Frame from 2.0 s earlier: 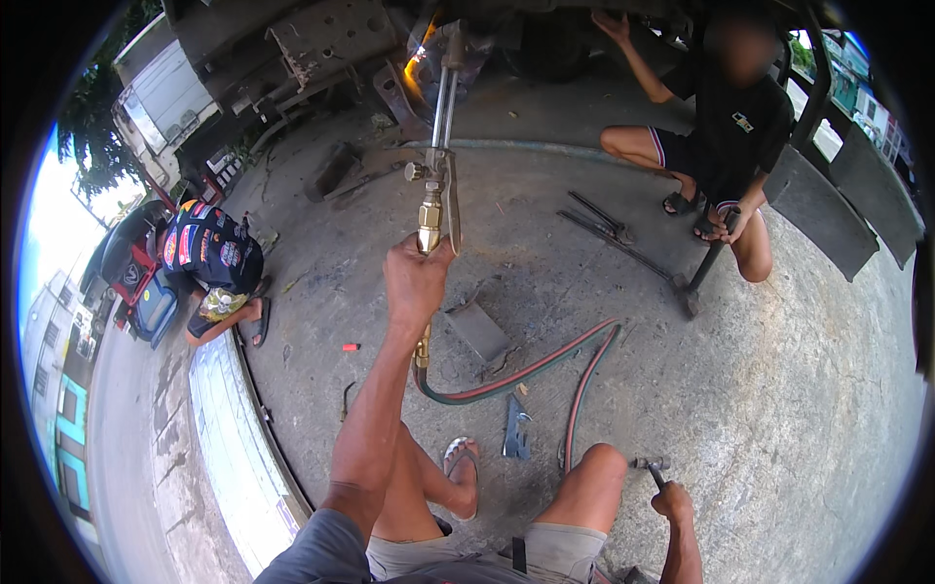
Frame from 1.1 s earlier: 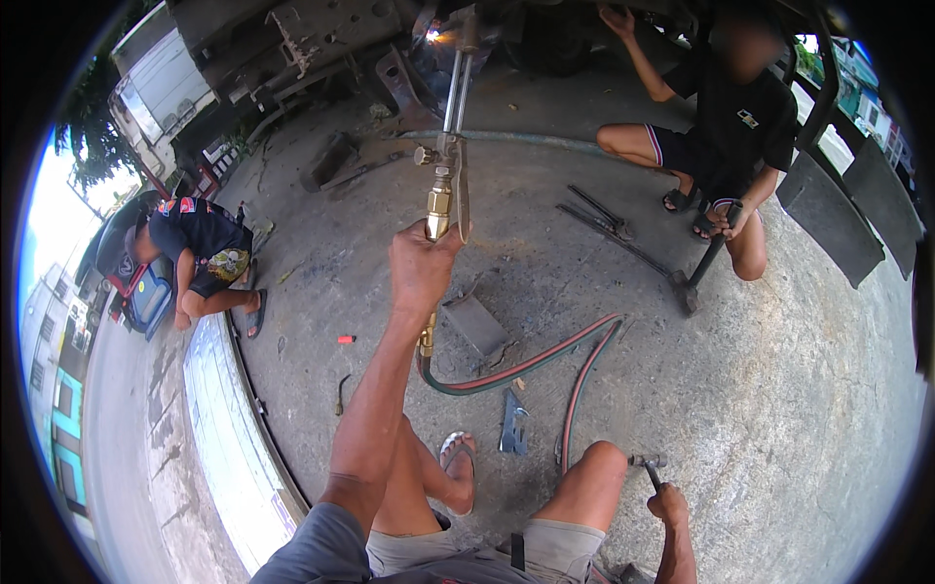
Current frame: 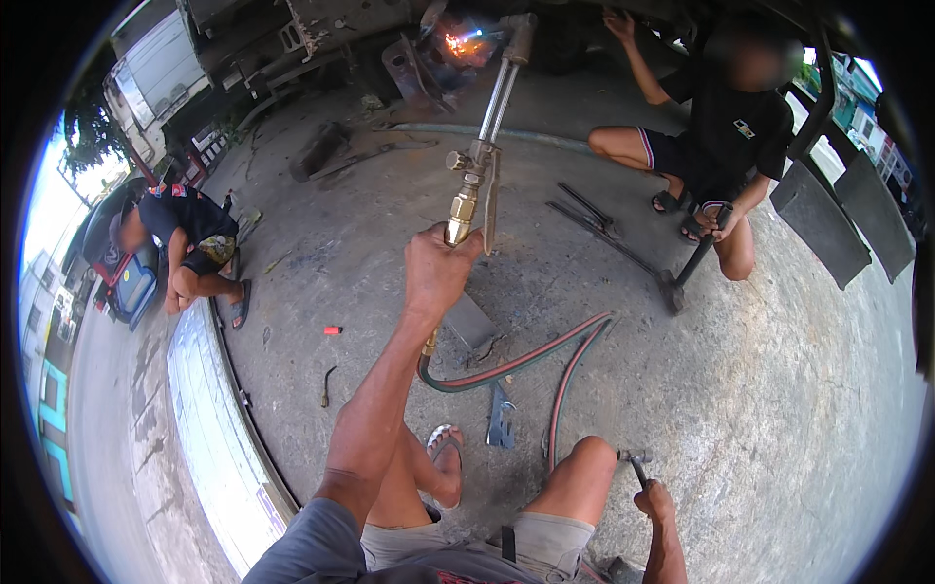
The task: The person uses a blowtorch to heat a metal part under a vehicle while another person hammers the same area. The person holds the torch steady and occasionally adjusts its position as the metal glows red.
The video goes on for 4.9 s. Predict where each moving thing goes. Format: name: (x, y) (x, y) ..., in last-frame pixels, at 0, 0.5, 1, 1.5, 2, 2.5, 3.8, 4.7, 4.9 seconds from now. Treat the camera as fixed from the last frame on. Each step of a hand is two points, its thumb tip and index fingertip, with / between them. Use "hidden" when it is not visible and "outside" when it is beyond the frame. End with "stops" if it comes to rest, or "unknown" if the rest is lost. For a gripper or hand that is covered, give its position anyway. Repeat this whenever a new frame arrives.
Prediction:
brass and steel cutting torch: (473, 175) (457, 173) (453, 171) (446, 164) (441, 161) (443, 160) (450, 163) stops
left hand: (481, 234)/(464, 254) (473, 230)/(453, 255) (472, 225)/(454, 253) (466, 222)/(453, 244) (466, 217)/(453, 239) (461, 217)/(448, 239) (467, 218)/(447, 245) stops

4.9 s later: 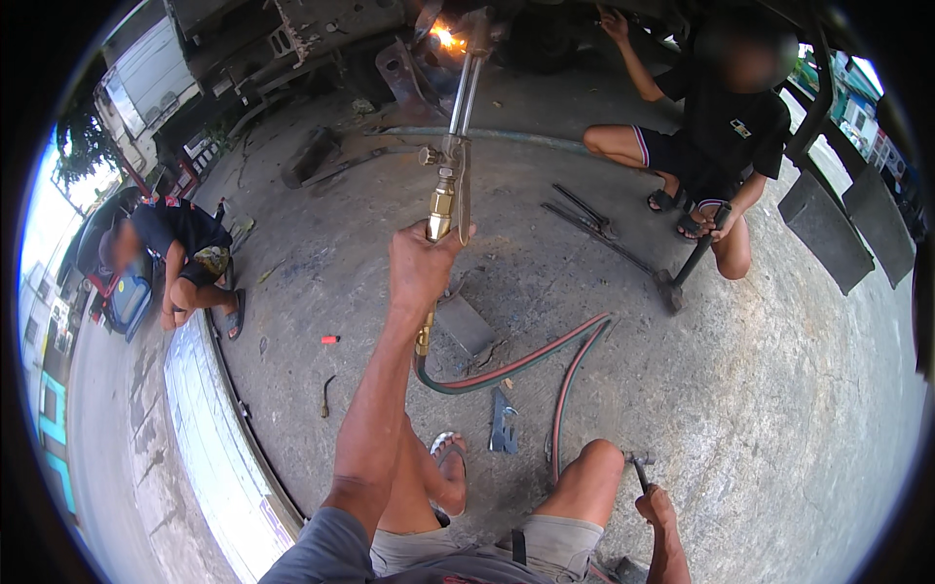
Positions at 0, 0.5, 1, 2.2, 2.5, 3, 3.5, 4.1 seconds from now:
brass and steel cutting torch: (449, 171) (446, 181) (445, 187) hidden hidden (437, 193) (441, 188) (448, 178)

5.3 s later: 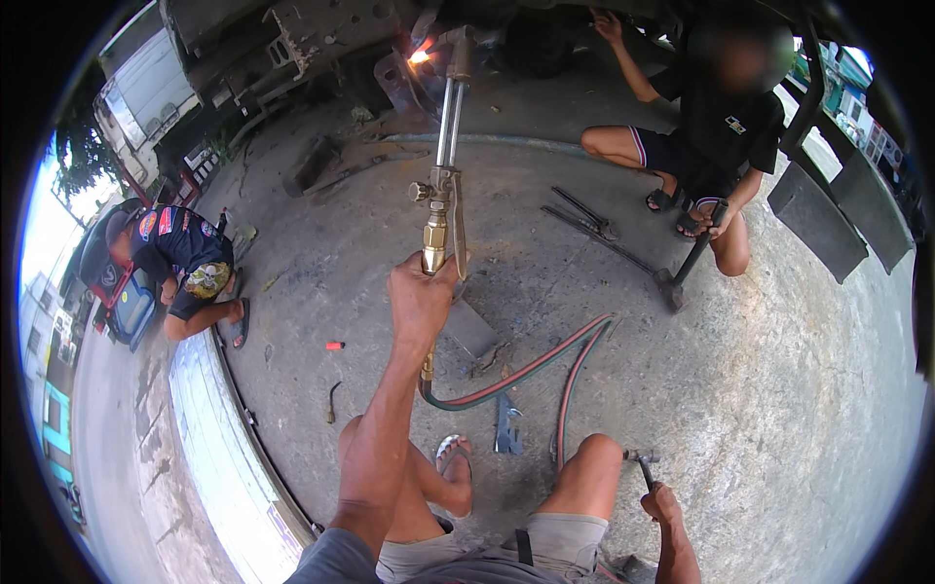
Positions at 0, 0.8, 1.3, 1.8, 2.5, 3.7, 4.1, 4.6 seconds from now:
brass and steel cutting torch: (440, 204) (442, 189) (445, 212) (425, 202) (346, 235) (329, 244) (344, 248) (332, 247)
small metal-handled hammer: (646, 469) (644, 469) (640, 471) (645, 434) (540, 107) (491, 90) (633, 99) (686, 125)
left hand: (460, 257)/(447, 279) (464, 245)/(450, 265) (467, 267)/(452, 291) (448, 253)/(432, 277) (398, 294)/(381, 317) (381, 307)/(365, 328) (388, 314)/(369, 331) (384, 307)/(368, 327)
right hand: (652, 498)/(651, 497) (650, 498)/(650, 496) (643, 502)/(643, 498) (638, 474)/(638, 476) (529, 192)/(503, 214) (498, 130)/(497, 165) (567, 135)/(532, 145) (604, 143)/(560, 157)

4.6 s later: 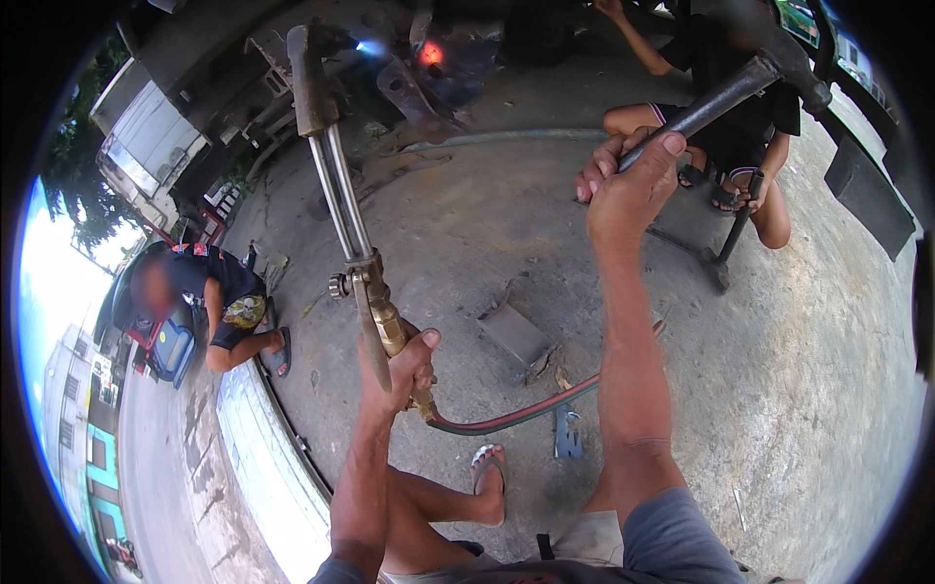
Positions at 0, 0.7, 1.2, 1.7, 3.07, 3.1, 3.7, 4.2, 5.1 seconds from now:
brass and steel cutting torch: (367, 273) (359, 257) (365, 267) (360, 275) (380, 259) (377, 263) (373, 259) (372, 264) (366, 278)
small metal-handled hammer: (726, 98) (490, 78) (759, 114) (749, 99) (504, 85) (509, 83) (493, 88) (471, 95) (613, 51)
left hand: (431, 330)/(416, 352) (433, 313)/(418, 331) (437, 320)/(421, 343) (437, 326)/(421, 349) (452, 327)/(434, 340) (452, 327)/(435, 341) (452, 323)/(436, 336) (455, 329)/(438, 341) (442, 333)/(426, 353)
right hand: (645, 126)/(599, 147) (540, 112)/(526, 138) (654, 128)/(607, 140) (679, 129)/(626, 142) (534, 108)/(532, 146) (537, 116)/(537, 155) (511, 134)/(520, 169) (511, 126)/(516, 157) (580, 117)/(562, 155)

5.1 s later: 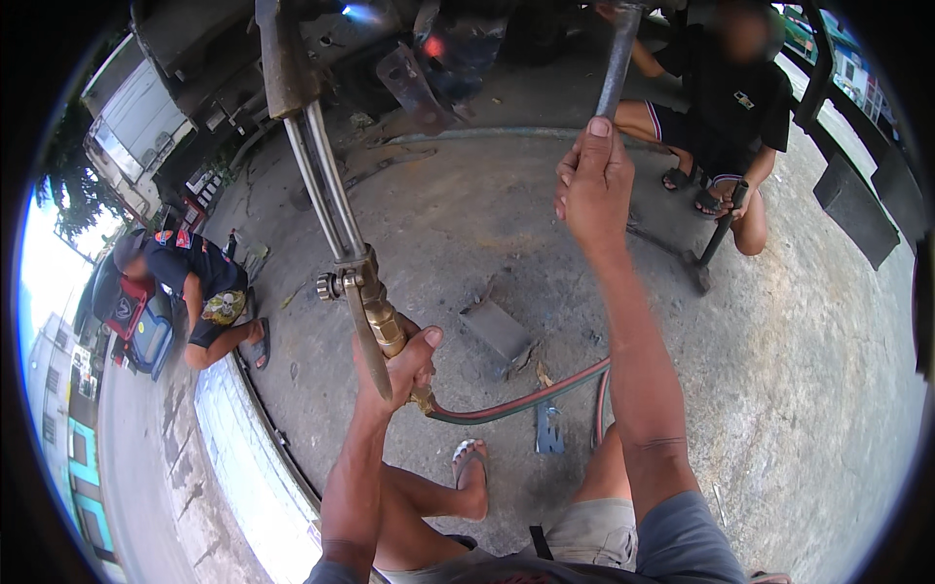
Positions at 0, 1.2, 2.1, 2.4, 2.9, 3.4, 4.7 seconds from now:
brass and steel cutting torch: (358, 270) (508, 249) (469, 245) (482, 248) (487, 243) (476, 245) (466, 240)
small metal-handled hammer: (619, 58) (674, 354) (682, 420) stops
left hand: (433, 328)/(417, 348) (512, 313)/(497, 335) (492, 295)/(479, 323) (497, 304)/(482, 327) (505, 301)/(491, 322) (498, 301)/(486, 328) (495, 292)/(485, 321)
right hand: (581, 120)/(560, 156) (678, 392)/(675, 414) (693, 434)/(693, 428) (693, 428)/(695, 419) stops

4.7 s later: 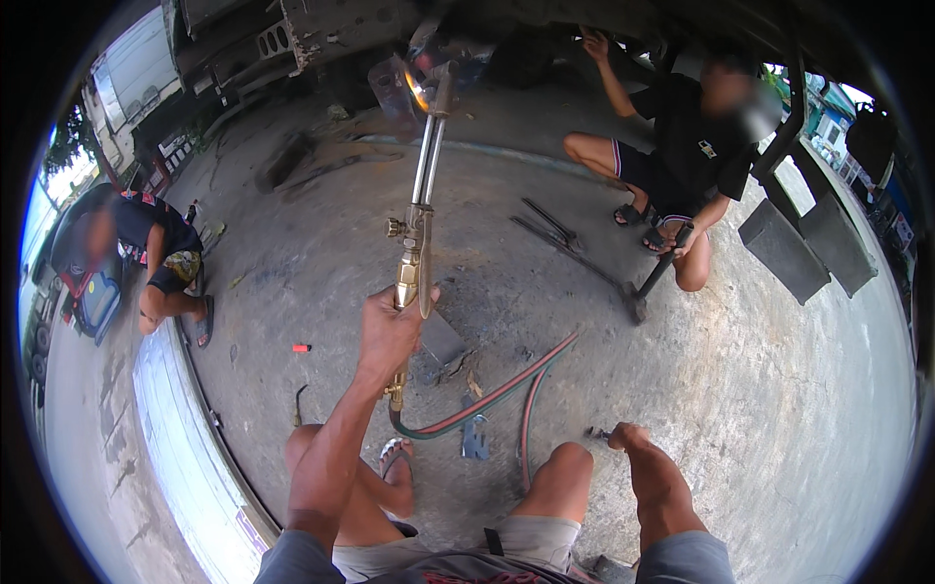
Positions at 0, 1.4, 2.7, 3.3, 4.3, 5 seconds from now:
brass and steel cutting torch: (415, 239) (430, 241) stops

